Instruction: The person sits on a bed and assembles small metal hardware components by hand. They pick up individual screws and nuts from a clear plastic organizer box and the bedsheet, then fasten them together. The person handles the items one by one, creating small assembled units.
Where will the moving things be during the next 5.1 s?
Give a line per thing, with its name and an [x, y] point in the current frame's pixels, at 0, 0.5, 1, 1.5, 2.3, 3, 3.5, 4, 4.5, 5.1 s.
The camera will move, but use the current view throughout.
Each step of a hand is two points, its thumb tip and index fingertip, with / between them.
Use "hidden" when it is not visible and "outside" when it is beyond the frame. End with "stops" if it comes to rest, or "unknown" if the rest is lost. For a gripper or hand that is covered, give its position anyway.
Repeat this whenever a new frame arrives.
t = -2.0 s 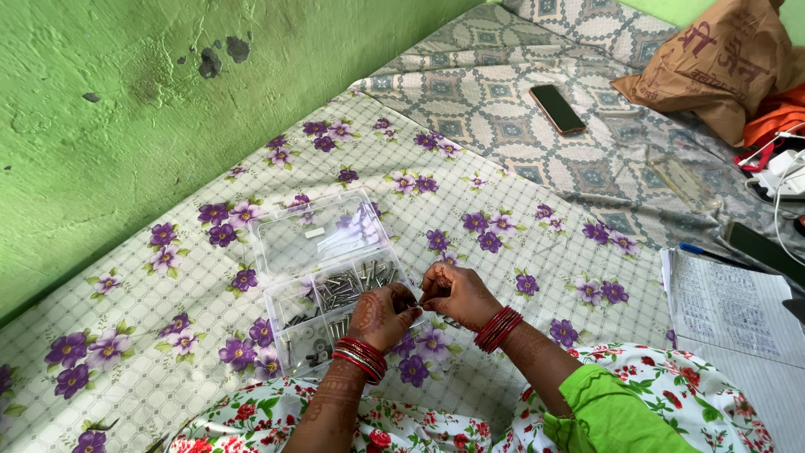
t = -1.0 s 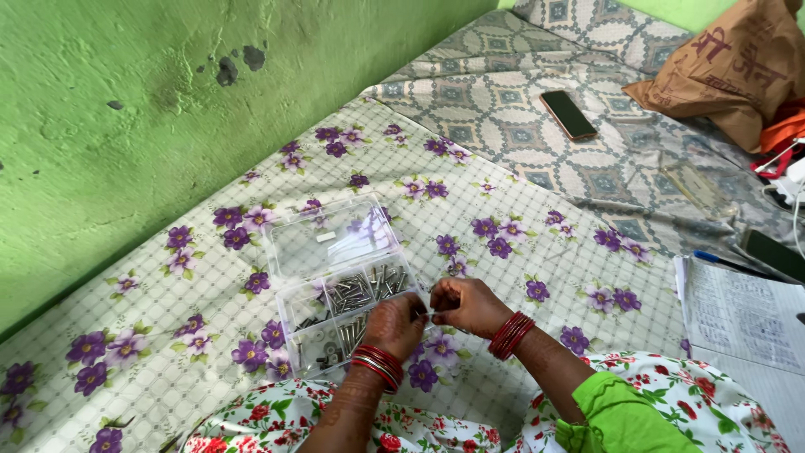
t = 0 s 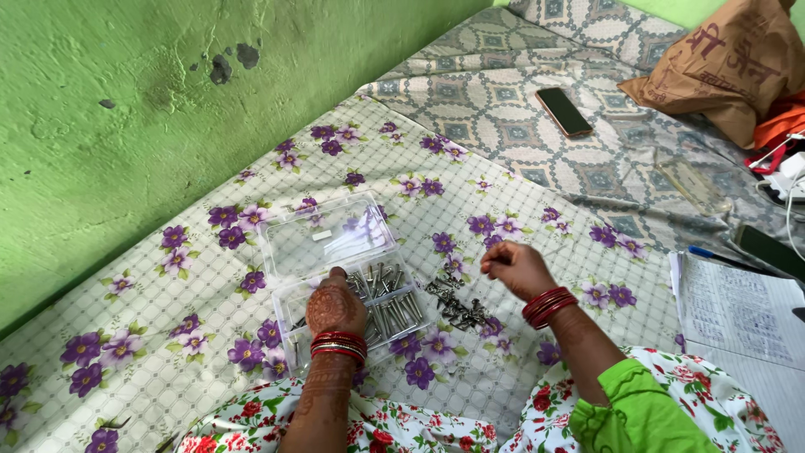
small metal screw: hidden hidden hidden [465, 287] [427, 305] [445, 328] hidden hidden hidden hidden
left hand: [349, 289]/[343, 279] [401, 298]/[401, 291] [404, 299]/[402, 291] [404, 300]/[404, 291] [426, 316]/[423, 307] [452, 328]/[448, 337] [386, 290]/[384, 289] [322, 263]/[319, 264] [322, 265]/[321, 264] [331, 269]/[330, 267]
right hand: [485, 268]/[485, 263] [497, 297]/[494, 294] [473, 305]/[478, 297] [467, 296]/[467, 288] [432, 308]/[429, 298] [446, 336]/[447, 313] [475, 286]/[475, 279] [496, 284]/[489, 283] [498, 323]/[486, 331] [473, 316]/[471, 318]

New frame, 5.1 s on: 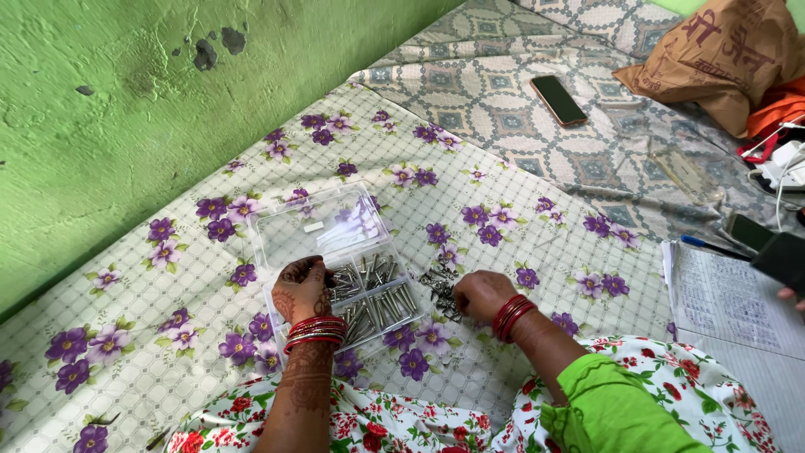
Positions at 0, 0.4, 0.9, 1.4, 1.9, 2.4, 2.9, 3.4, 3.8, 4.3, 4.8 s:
small metal screw: hidden hidden [435, 286] [422, 298] [423, 300] [422, 301] [421, 294] [421, 299] [431, 323] hidden hidden
left hand: [321, 262]/[320, 260] [324, 263]/[322, 260] [397, 292]/[398, 285] [416, 302]/[413, 298] [421, 305]/[414, 300] [426, 304]/[420, 298] [415, 297]/[410, 292] [416, 303]/[413, 296] [427, 327]/[423, 319] [343, 284]/[333, 275] [352, 281]/[345, 271]
right hand: [465, 307]/[463, 309] [457, 308]/[458, 312] [443, 287]/[438, 283] [430, 296]/[429, 284] [427, 303]/[427, 288] [426, 306]/[426, 291] [428, 297]/[429, 284] [430, 300]/[429, 292] [438, 327]/[435, 325] [477, 262]/[476, 258] [476, 281]/[476, 280]

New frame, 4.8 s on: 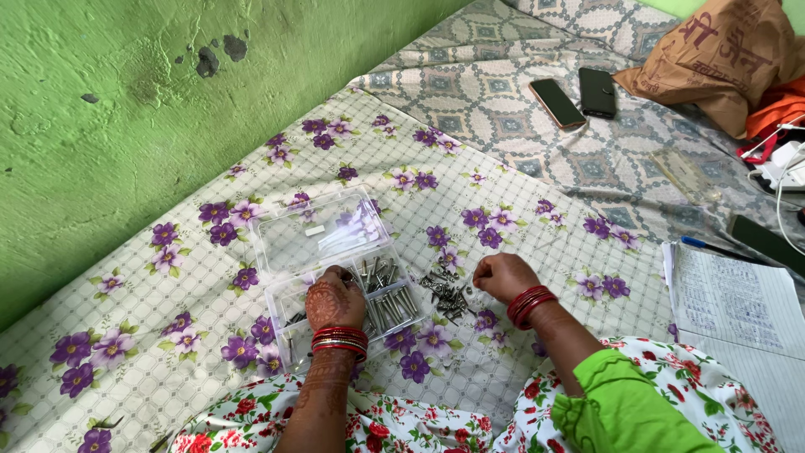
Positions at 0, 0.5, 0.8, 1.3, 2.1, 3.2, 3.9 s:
small metal screw: hidden hidden hidden [438, 291] [427, 302] [422, 299] [418, 298]
left hand: [352, 283]/[346, 274] [360, 287]/[356, 277] [364, 288]/[359, 277] [403, 298]/[403, 287] [427, 308]/[417, 302] [416, 303]/[410, 296] [414, 298]/[409, 290]
right hand: [476, 283]/[476, 282] [459, 302]/[460, 291] [462, 298]/[465, 296] [442, 291]/[441, 286] [429, 304]/[428, 297] [427, 296]/[429, 286] [422, 300]/[422, 299]

